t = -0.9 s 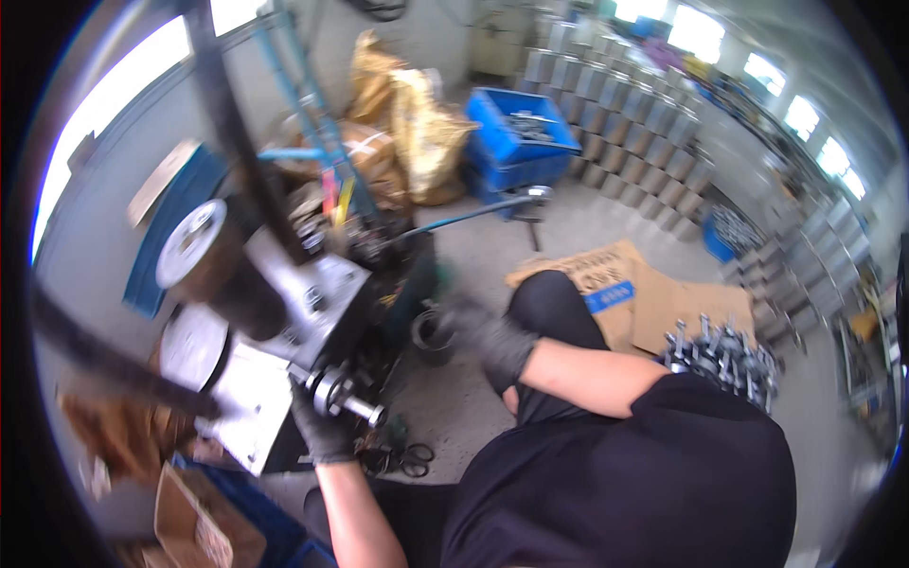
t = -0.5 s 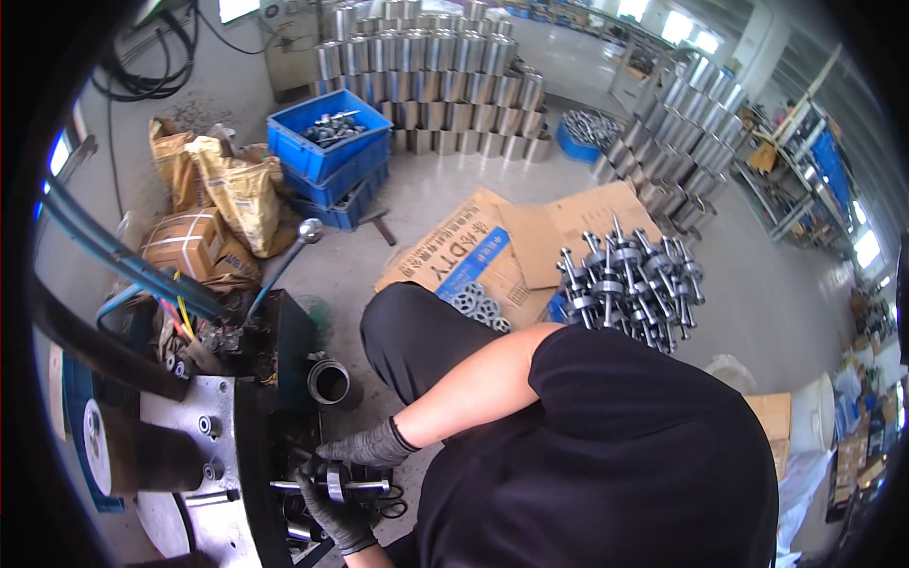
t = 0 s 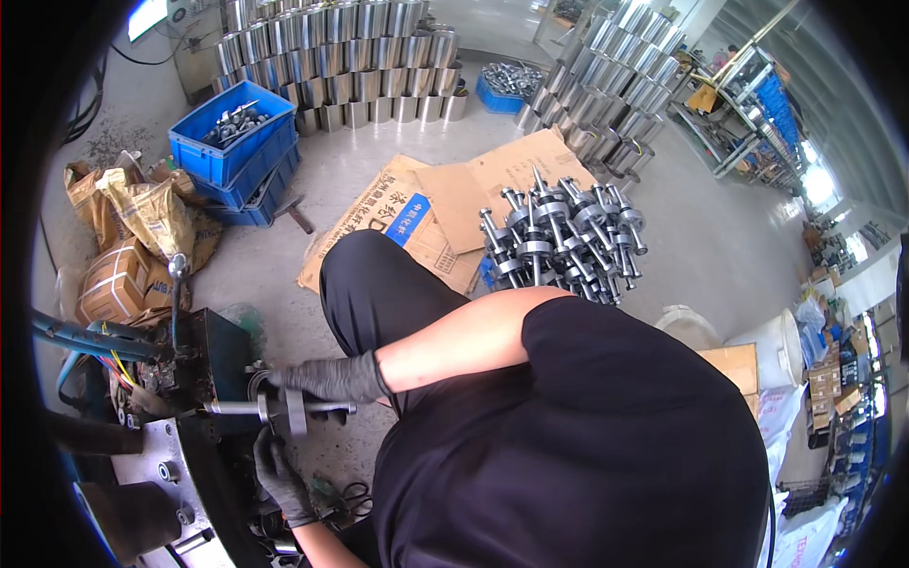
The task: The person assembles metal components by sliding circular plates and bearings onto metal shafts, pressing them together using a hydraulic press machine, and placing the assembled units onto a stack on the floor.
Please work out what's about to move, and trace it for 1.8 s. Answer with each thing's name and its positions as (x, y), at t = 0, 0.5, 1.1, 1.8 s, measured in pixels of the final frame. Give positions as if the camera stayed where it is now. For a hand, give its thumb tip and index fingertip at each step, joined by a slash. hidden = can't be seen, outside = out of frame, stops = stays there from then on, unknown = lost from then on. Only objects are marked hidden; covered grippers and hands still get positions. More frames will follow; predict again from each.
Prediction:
steel shaft with round plate and bearing: (286, 409) (542, 151) (619, 227) (587, 222)
left hand: (273, 445)/(265, 431) (292, 411)/(288, 397) (309, 426)/(303, 413) (319, 465)/(314, 457)
right hand: (273, 373)/(296, 410) (554, 121)/(536, 134) (629, 208)/(633, 203) (581, 192)/(597, 177)

